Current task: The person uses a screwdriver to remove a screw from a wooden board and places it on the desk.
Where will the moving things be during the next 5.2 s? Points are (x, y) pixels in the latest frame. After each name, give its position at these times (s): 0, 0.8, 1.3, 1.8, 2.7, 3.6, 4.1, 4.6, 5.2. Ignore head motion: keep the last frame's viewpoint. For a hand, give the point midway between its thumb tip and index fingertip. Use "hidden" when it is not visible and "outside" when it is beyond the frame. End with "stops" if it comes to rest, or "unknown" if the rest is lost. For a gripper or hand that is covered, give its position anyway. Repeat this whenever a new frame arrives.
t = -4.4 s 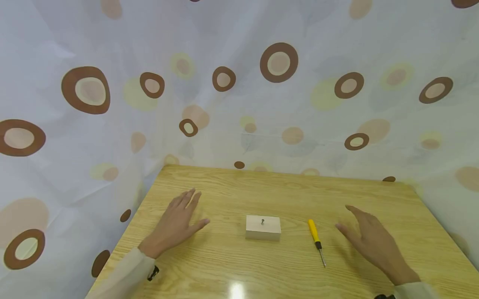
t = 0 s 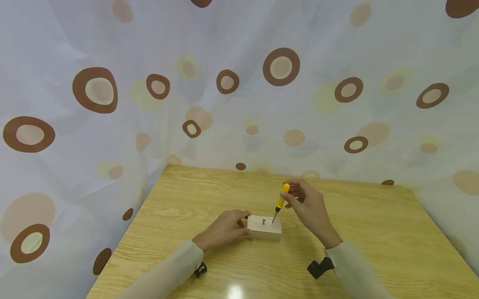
yellow-handled screwdriver: (281, 203) (270, 203) stops
right hand: (286, 187) (274, 188) (273, 192) (275, 190) (275, 191) (271, 195) (275, 189) (270, 193) (273, 194)

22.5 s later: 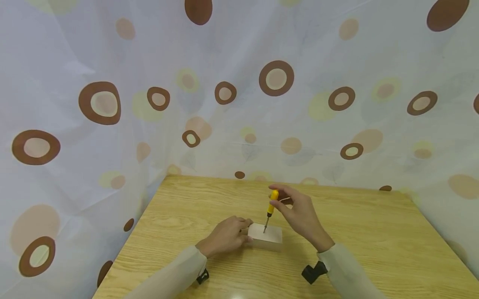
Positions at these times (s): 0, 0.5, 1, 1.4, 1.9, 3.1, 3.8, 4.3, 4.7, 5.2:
yellow-handled screwdriver: (270, 208) (271, 208) (271, 207) (272, 208) (276, 203) (312, 226) (322, 240) (324, 246) (325, 249) (325, 252)
right hand: (274, 194) (274, 192) (273, 191) (274, 191) (284, 186) (310, 203) (319, 216) (320, 221) (320, 225) (320, 228)

